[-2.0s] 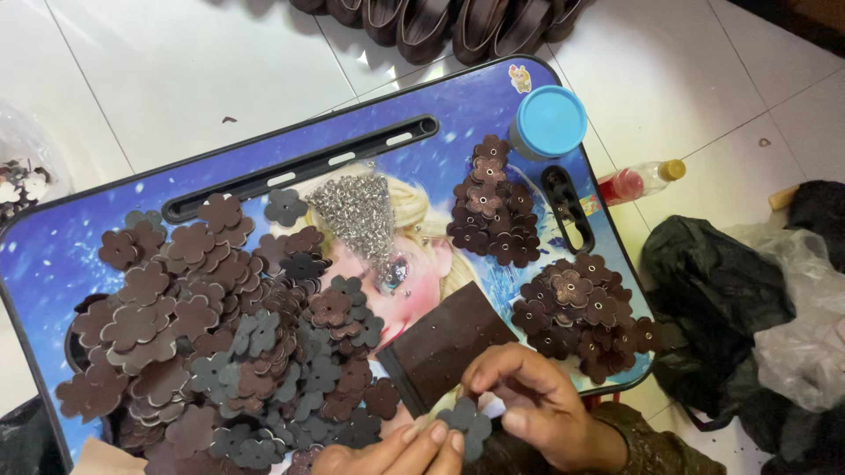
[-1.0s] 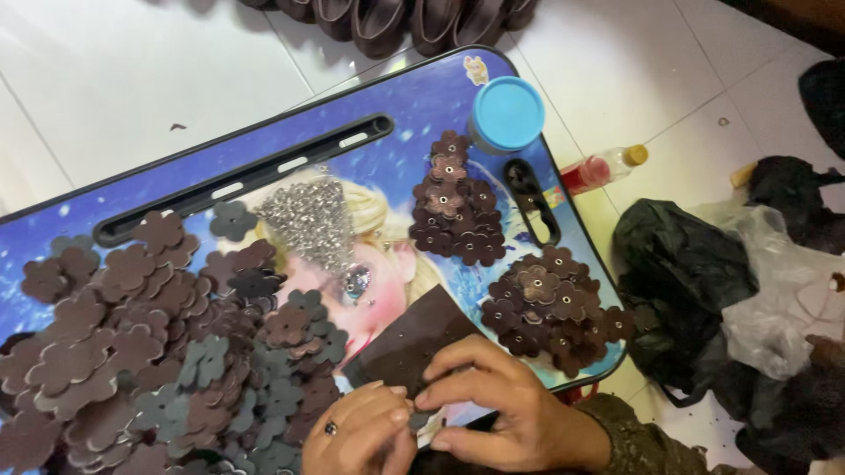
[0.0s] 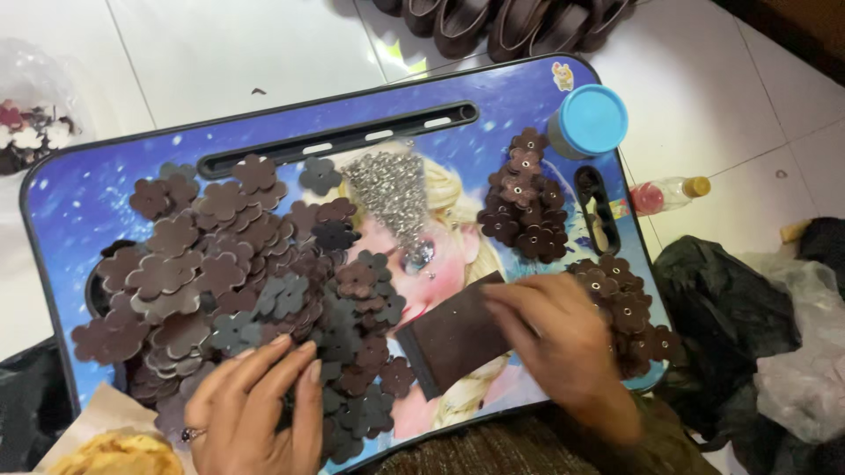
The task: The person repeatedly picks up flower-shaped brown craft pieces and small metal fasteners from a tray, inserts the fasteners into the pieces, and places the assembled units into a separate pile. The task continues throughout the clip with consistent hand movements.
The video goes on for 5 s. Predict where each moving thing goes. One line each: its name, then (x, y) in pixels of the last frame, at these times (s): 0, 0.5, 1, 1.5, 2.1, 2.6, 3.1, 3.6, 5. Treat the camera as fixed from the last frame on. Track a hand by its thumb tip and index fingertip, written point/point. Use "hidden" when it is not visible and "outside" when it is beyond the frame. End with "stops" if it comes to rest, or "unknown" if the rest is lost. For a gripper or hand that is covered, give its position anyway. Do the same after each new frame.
brown leather flower piece: (396, 376) (396, 376) (396, 376) (395, 372) (423, 366) (426, 372) (450, 368) (431, 373) hidden
left hand: (312, 365)/(301, 349) (354, 436)/(343, 412) (385, 425)/(378, 399) (383, 366)/(384, 341) (410, 373)/(406, 333) (420, 379)/(415, 340) (433, 388)/(429, 347) (424, 386)/(397, 324) (377, 378)/(374, 359)
right hand: (492, 310)/(495, 288) (458, 277)/(459, 270) (469, 352)/(458, 342) (467, 359)/(456, 347) (453, 374)/(448, 360) (448, 380)/(447, 365) (451, 376)/(452, 349) (453, 380)/(448, 346) (469, 232)/(471, 224)

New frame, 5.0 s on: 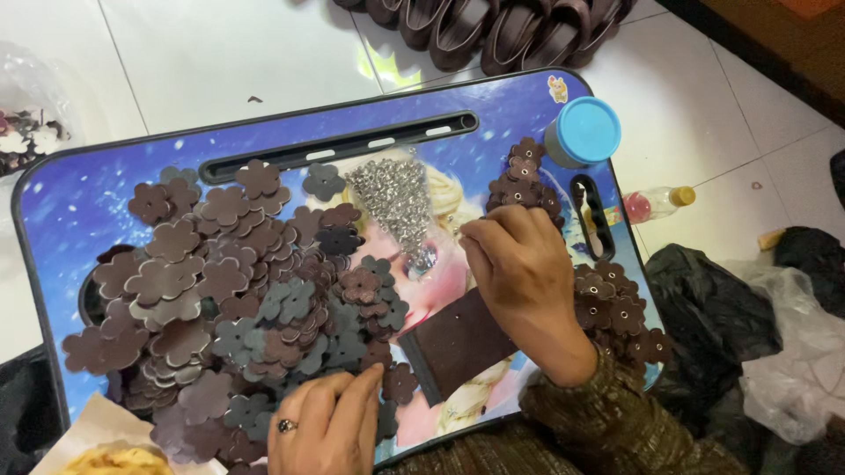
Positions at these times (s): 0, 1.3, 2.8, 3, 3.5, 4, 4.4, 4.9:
brown leather flower piece: (399, 383) (413, 357) (436, 368) (429, 365) (426, 380) (628, 318) hidden hidden
left hand: (376, 387)/(373, 367) (395, 376)/(374, 330) (437, 392)/(393, 322) (424, 385)/(383, 319) (422, 397)/(390, 329) (350, 403)/(331, 362) (356, 424)/(353, 407) (354, 420)/(354, 398)
right hand: (468, 239)/(471, 231) (462, 379)/(456, 365) (442, 374)/(439, 335) (454, 368)/(441, 320) (438, 396)/(425, 351) (607, 340)/(624, 293) (527, 300)/(535, 278) (462, 222)/(462, 214)

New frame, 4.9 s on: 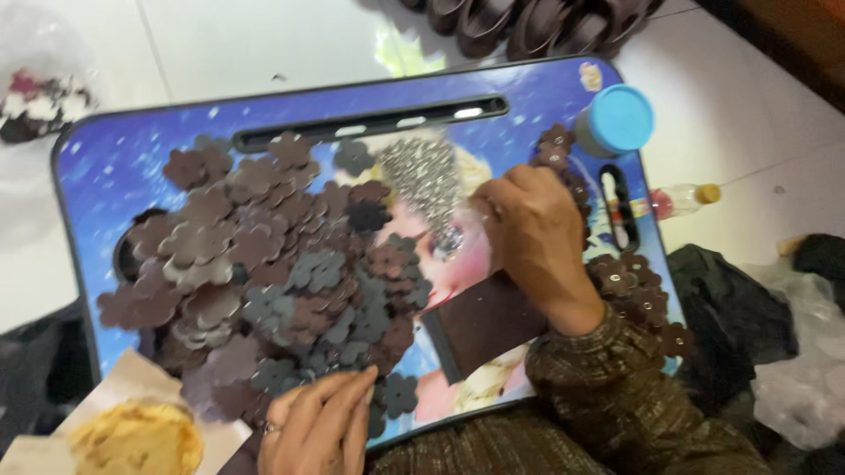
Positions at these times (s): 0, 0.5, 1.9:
brown leather flower piece: (396, 393) (396, 393) (444, 364)
left hand: (366, 398)/(367, 376) (407, 424)/(402, 395) (419, 363)/(426, 350)
right hand: (483, 208)/(484, 199) (494, 296)/(495, 287) (460, 382)/(455, 373)

